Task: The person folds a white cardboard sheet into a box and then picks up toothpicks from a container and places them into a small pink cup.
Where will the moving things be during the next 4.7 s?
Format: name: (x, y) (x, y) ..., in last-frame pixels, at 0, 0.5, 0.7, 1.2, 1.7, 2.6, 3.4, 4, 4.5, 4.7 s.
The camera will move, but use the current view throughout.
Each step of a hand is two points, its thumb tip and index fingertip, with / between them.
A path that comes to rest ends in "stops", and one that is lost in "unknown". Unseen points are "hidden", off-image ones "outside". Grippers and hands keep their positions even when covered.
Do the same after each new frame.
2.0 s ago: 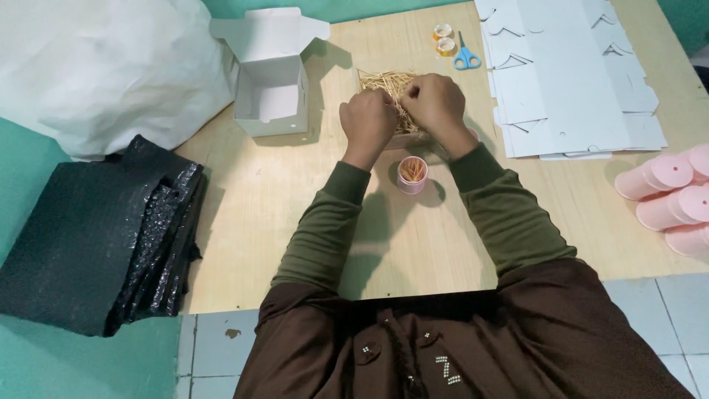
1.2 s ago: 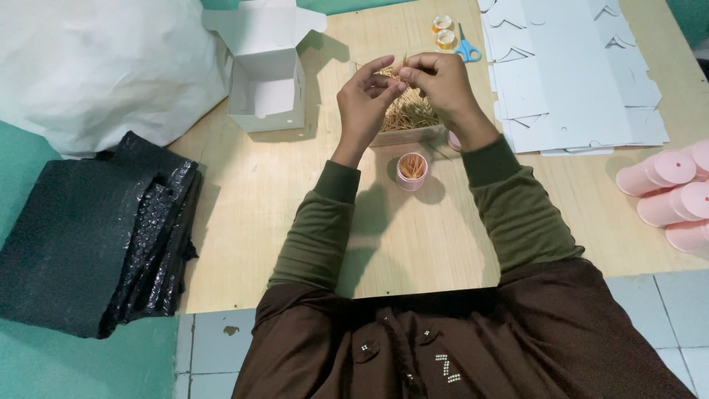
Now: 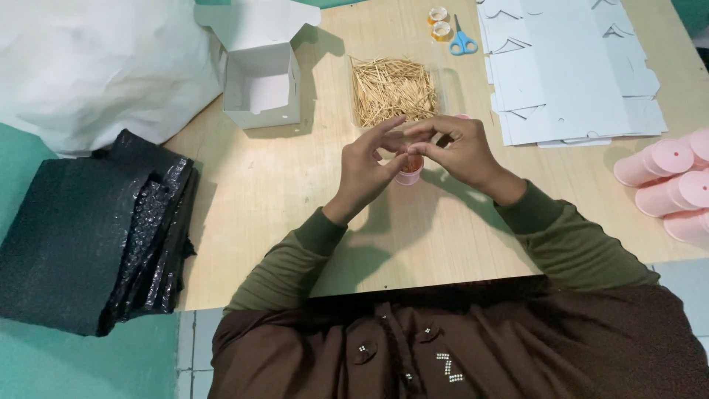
small bunch of toothpicks: hidden hidden hidden (396, 86) (393, 73) (395, 68) (403, 75) (408, 160) hidden hidden
left hand: (411, 161)/(406, 115) (378, 93)/(381, 82) (376, 91)/(381, 72) (384, 92)/(384, 60) (388, 76)/(387, 62) (403, 78)/(395, 77) (408, 83)/(404, 78) (411, 163)/(408, 157) (389, 124)/(388, 115) (374, 93)/(377, 98)
right hand: (405, 147)/(407, 133) (410, 87)/(409, 87) (401, 87)/(422, 89) (399, 83)/(402, 86) (394, 72)/(400, 75) (396, 67)/(395, 69) (403, 66)/(400, 36) (404, 151)/(401, 146) (416, 113)/(419, 108) (410, 95)/(414, 100)

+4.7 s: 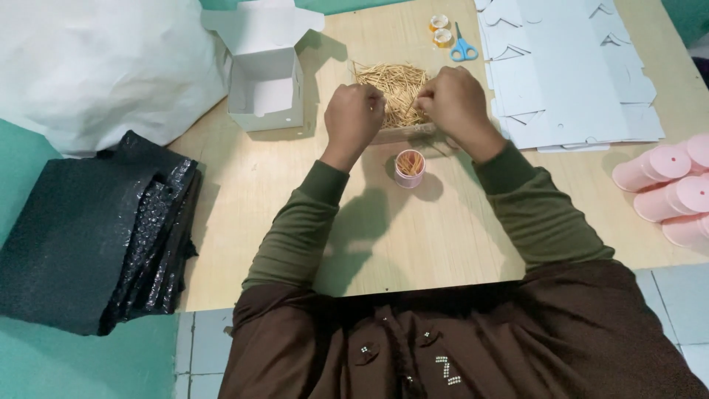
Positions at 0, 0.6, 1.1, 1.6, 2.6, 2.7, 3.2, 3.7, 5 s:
small bunch of toothpicks: hidden hidden (395, 78) (396, 73) (412, 108) (415, 123) (414, 159) hidden hidden
left hand: (377, 98)/(380, 103) (383, 96)/(385, 78) (385, 86)/(384, 81) (392, 72)/(394, 71) (408, 114)/(420, 90) (415, 118)/(414, 96) (414, 153)/(416, 138) (410, 143)/(413, 131) (385, 75)/(383, 51)
right hand: (413, 101)/(416, 106) (412, 98)/(406, 106) (399, 79)/(402, 79) (398, 79)/(397, 77) (407, 122)/(408, 121) (409, 135)/(410, 131) (422, 158)/(419, 154) (421, 118)/(423, 113) (393, 74)/(395, 73)

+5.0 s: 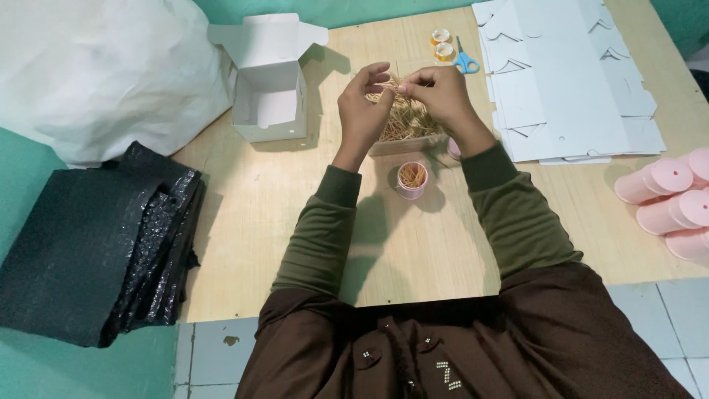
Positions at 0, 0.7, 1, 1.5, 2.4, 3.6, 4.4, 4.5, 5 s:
small bunch of toothpicks: (395, 85) (397, 90) (400, 80) (411, 140) (406, 175) hidden hidden hidden hidden
left hand: (389, 89)/(388, 66) (395, 82)/(394, 74) (395, 87)/(381, 45) (412, 148)/(392, 93) (397, 167)/(379, 120) (380, 99)/(380, 72) (395, 97)/(392, 78) (398, 97)/(394, 75) (405, 98)/(388, 57)
right hand: (397, 88)/(399, 87) (391, 93)/(392, 91) (397, 85)/(401, 87) (402, 141)/(406, 131) (404, 176)/(405, 167) (395, 107)/(394, 107) (392, 91)/(395, 87) (393, 88)/(395, 81) (400, 80)/(400, 63)

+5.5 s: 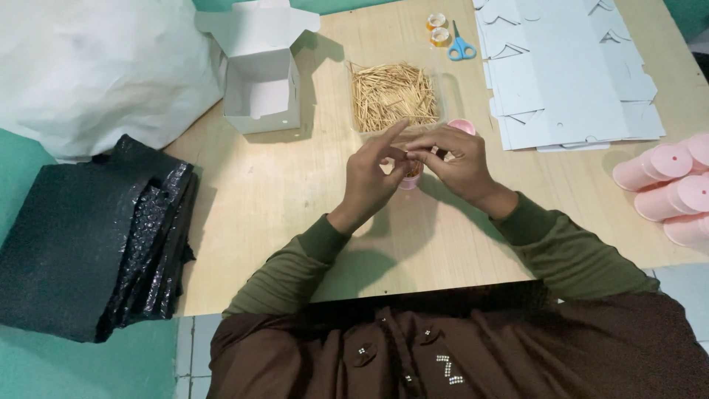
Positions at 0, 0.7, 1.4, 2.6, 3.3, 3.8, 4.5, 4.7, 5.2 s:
small bunch of toothpicks: hidden hidden hidden (386, 65) (395, 75) (408, 142) (403, 164) hidden hidden
left hand: (411, 163)/(405, 120) (371, 122)/(370, 96) (384, 101)/(379, 92) (393, 73)/(365, 38) (397, 78)/(373, 38) (413, 146)/(401, 99) (398, 163)/(392, 133) (390, 155)/(385, 126) (370, 93)/(378, 69)
right hand: (405, 153)/(405, 145) (418, 107)/(420, 103) (394, 97)/(400, 97) (389, 61)/(388, 59) (392, 67)/(389, 57) (404, 136)/(406, 123) (408, 161)/(406, 159) (410, 156)/(409, 151) (399, 87)/(403, 85)

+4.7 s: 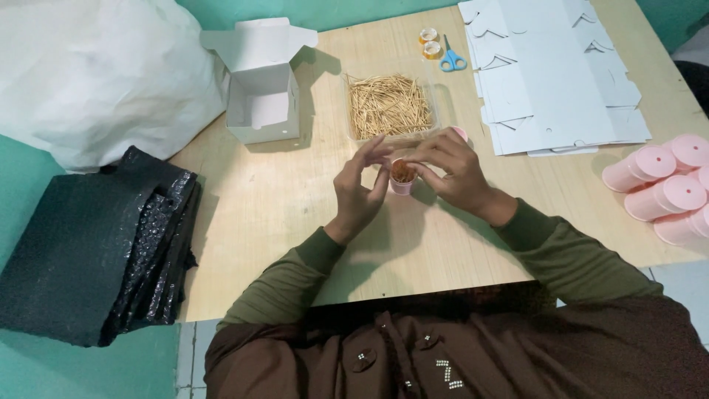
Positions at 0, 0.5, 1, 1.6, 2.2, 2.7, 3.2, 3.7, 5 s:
small bunch of toothpicks: hidden hidden hidden (388, 72) (388, 73) (389, 82) (398, 111) (402, 164) hidden
left hand: (388, 164)/(382, 135) (368, 105)/(376, 83) (377, 108)/(379, 81) (392, 90)/(383, 67) (397, 92)/(383, 64) (394, 93)/(377, 59) (407, 113)/(387, 75) (404, 163)/(395, 128) (391, 150)/(394, 133)
right hand: (408, 165)/(407, 160) (396, 99)/(400, 97) (397, 103)/(399, 111) (390, 79)/(390, 76) (388, 72)/(386, 69) (392, 68)/(384, 46) (398, 106)/(392, 92) (401, 157)/(403, 148) (406, 148)/(412, 146)

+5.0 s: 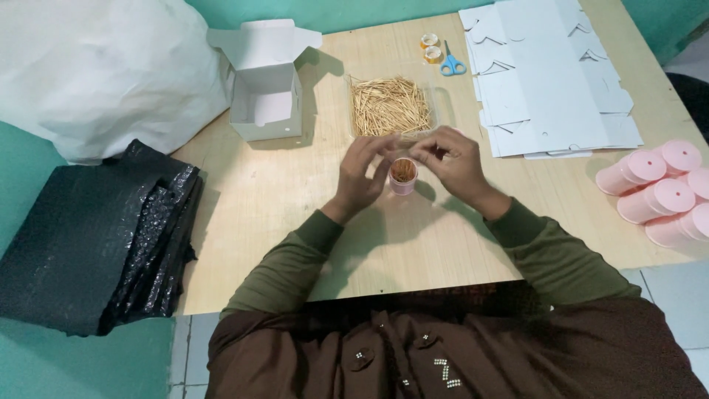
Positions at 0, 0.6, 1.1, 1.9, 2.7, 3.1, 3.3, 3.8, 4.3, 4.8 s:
small bunch of toothpicks: hidden hidden hidden hidden (381, 67) (381, 65) (384, 72) (400, 130) (399, 159) (392, 166)
left hand: (393, 155)/(397, 137) (373, 98)/(376, 93) (377, 101)/(375, 102) (374, 86)/(376, 74) (390, 86)/(384, 78) (383, 80)/(386, 78) (384, 78)/(386, 71) (408, 143)/(400, 121) (402, 159)/(387, 122) (383, 162)/(366, 114)
right hand: (408, 153)/(414, 151) (392, 96)/(393, 94) (388, 104)/(393, 102) (387, 90)/(391, 91) (378, 74)/(379, 70) (384, 65)/(381, 62) (385, 59)/(379, 45) (395, 115)/(400, 92) (391, 146)/(386, 136) (391, 158)/(388, 155)

